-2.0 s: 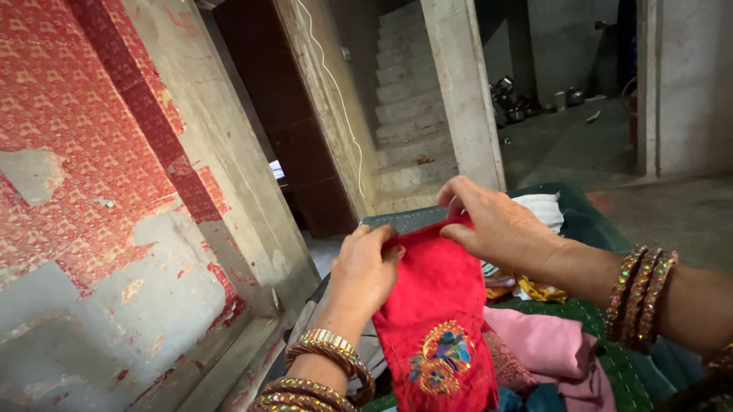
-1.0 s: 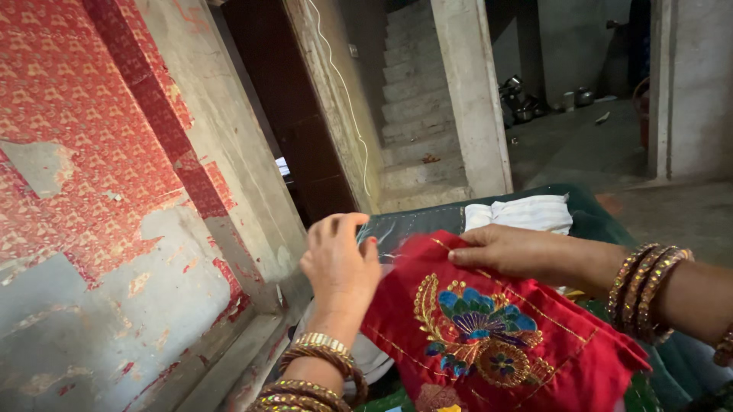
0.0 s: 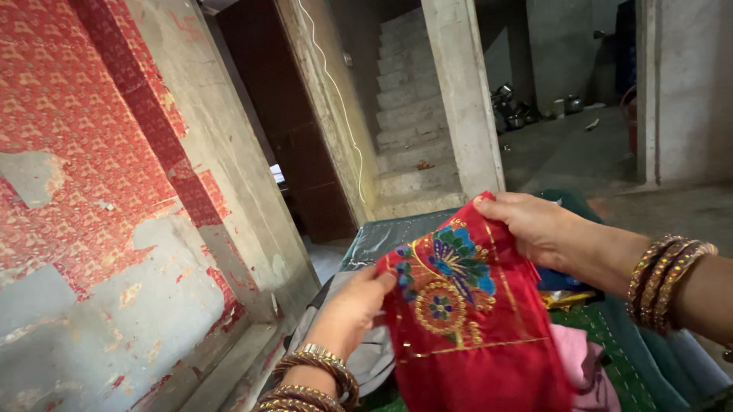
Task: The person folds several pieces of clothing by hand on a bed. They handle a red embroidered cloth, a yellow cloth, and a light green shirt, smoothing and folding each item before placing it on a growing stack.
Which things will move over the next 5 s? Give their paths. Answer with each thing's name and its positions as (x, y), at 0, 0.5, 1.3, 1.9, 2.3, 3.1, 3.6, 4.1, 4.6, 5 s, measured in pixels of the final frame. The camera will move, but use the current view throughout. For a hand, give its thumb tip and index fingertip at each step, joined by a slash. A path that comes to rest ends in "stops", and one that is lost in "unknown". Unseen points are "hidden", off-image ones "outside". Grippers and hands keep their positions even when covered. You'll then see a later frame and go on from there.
red embroidered cloth: (464, 315) (422, 320) (421, 320) (448, 317) (473, 299) (482, 330) (464, 327) (457, 323) (442, 300) (447, 287)
left hand: (392, 274)/(401, 275) (365, 270)/(368, 273) (374, 287)/(380, 254) (388, 292)/(394, 257) (435, 288)/(384, 233) (388, 286)/(386, 285) (358, 268)/(356, 274) (360, 254)/(356, 265) (386, 251)/(382, 240) (382, 273)/(376, 262)
right hand: (478, 200)/(466, 215) (470, 278)/(435, 253) (466, 279)/(461, 284) (460, 286)/(444, 276) (490, 276)/(471, 265) (490, 268)/(475, 262) (521, 270)/(500, 267) (509, 272)/(497, 268) (452, 271)/(441, 245) (484, 210)/(465, 218)

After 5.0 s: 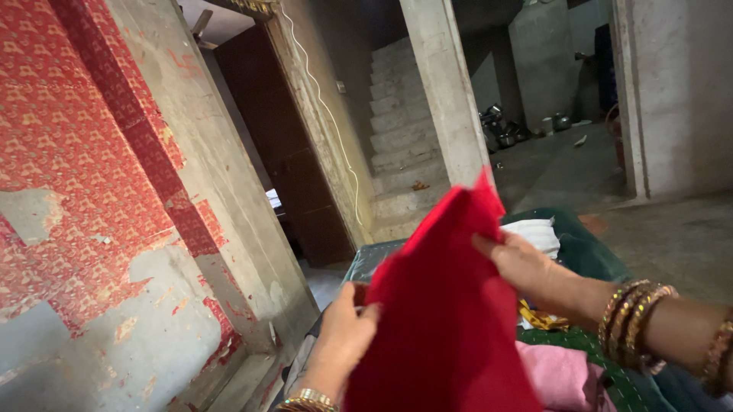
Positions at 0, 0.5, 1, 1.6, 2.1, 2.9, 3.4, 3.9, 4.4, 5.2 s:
red embroidered cloth: (441, 315) (444, 326) (440, 321) (421, 329) (421, 328) (446, 321) (435, 327) (417, 343) (444, 332) (427, 352)
left hand: (377, 303)/(370, 292) (359, 296)/(357, 302) (330, 294)/(336, 297) (353, 271)/(362, 274) (374, 245)/(391, 253) (395, 304)/(394, 307) (389, 294)/(398, 292) (365, 285)/(378, 286) (388, 286)/(397, 293) (374, 297)/(371, 277)
right hand: (473, 238)/(455, 246) (466, 272)/(467, 270) (495, 269)/(511, 267) (455, 299)/(454, 282) (405, 344)/(387, 278) (450, 232)/(438, 225) (461, 235)/(446, 238) (443, 315)/(429, 298) (461, 250)/(448, 254) (458, 294)/(447, 266)

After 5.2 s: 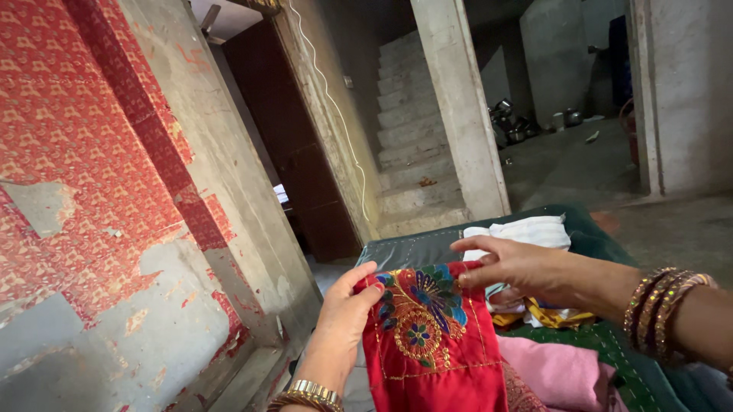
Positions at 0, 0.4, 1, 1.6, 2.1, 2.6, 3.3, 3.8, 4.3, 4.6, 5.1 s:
red embroidered cloth: (433, 341) (436, 344) (438, 338) (437, 341) (455, 342) (450, 333) (443, 344) (450, 346) (450, 349) (457, 350) (464, 344)
left hand: (380, 286)/(377, 266) (387, 296)/(379, 266) (397, 289)/(380, 264) (397, 289)/(391, 286) (430, 305)/(413, 275) (397, 336)/(405, 321) (395, 333)/(403, 320) (397, 335)/(408, 319) (398, 343)/(409, 324) (400, 347)/(410, 335) (412, 343)/(419, 340)
right hand: (465, 283)/(454, 256) (459, 276)/(457, 273) (469, 286)/(458, 268) (467, 283)/(474, 266) (456, 294)/(446, 287) (484, 302)/(452, 289) (478, 308)/(460, 302) (468, 274)/(466, 308) (463, 280)/(481, 305) (465, 281)/(480, 303) (468, 275)/(483, 295)

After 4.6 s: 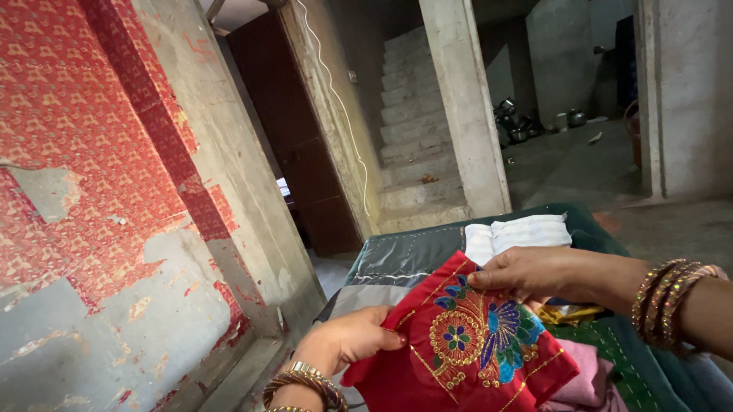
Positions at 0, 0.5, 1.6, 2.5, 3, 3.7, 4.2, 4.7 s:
red embroidered cloth: (460, 346) (467, 340) (480, 331) (456, 331) (469, 331) (435, 323) (431, 319) (447, 319)
left hand: (404, 342)/(413, 330) (415, 338)/(422, 335) (381, 352)/(375, 356) (430, 308)/(431, 298) (417, 292)/(427, 290) (368, 281)/(375, 282) (369, 280)/(377, 279) (400, 278)/(404, 278)
right hand: (470, 278)/(484, 300) (473, 272)/(487, 292) (481, 258)/(497, 275) (471, 227)/(473, 231) (469, 295)/(459, 297) (509, 317)/(504, 315) (514, 313)/(504, 311) (475, 289)/(464, 244)

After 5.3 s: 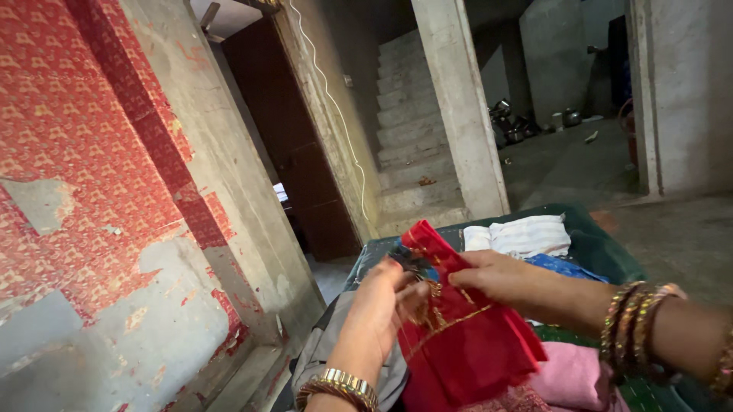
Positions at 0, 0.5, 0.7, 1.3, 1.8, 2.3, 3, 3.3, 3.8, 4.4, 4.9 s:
red embroidered cloth: (464, 320) (444, 296) (443, 292) (442, 318) (449, 318) (462, 318) (460, 331) (477, 339) (483, 309) (430, 250) (441, 271)
left hand: (395, 264)/(408, 260) (367, 269)/(381, 287) (359, 261)/(379, 263) (390, 275)/(396, 277) (396, 276)/(400, 278) (400, 285)/(410, 283) (414, 285)/(420, 280) (437, 291)/(445, 284) (410, 330)/(409, 322) (358, 242)/(357, 244) (405, 260)/(375, 261)
right hand: (449, 281)/(435, 285) (463, 246)/(438, 241) (469, 243)/(449, 240) (464, 266)/(469, 279) (478, 239)/(472, 274) (480, 239)/(471, 269) (457, 250)/(466, 232) (449, 299)/(443, 301) (483, 240)/(487, 252) (456, 204)/(479, 216) (467, 235)/(466, 228)

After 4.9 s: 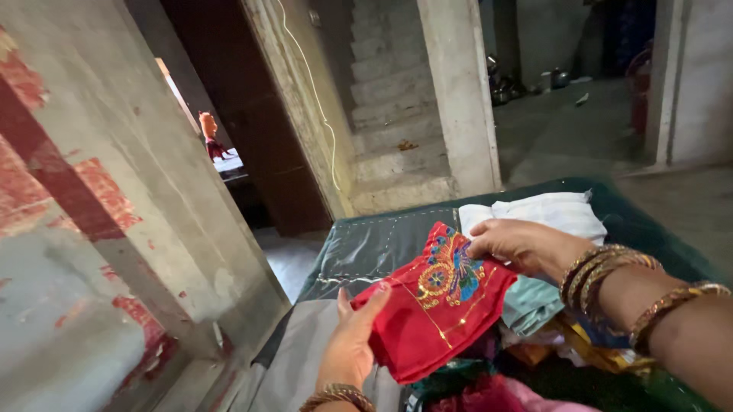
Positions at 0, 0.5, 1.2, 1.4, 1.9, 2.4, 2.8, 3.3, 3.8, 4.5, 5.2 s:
red embroidered cloth: (435, 303) (441, 313) (446, 329) (448, 329) (440, 318) (442, 337) (441, 342) (439, 337) (441, 330) stops
left hand: (385, 293)/(344, 291) (390, 327)/(398, 307) (422, 336)/(420, 321) (428, 332)/(425, 316) (438, 362)/(413, 349) (422, 374)/(428, 374) (414, 391)/(408, 368) (430, 406)/(429, 404) (413, 405)/(417, 402) (418, 401)/(417, 404) (417, 396)/(415, 398)
right hand: (469, 252)/(465, 240) (481, 273)/(475, 259) (461, 292)/(449, 291) (452, 294)/(439, 294) (438, 273)/(425, 269) (460, 333)/(433, 315) (499, 381)/(463, 354) (489, 368)/(476, 360) (501, 396)/(484, 388) (488, 399)/(488, 395) outside

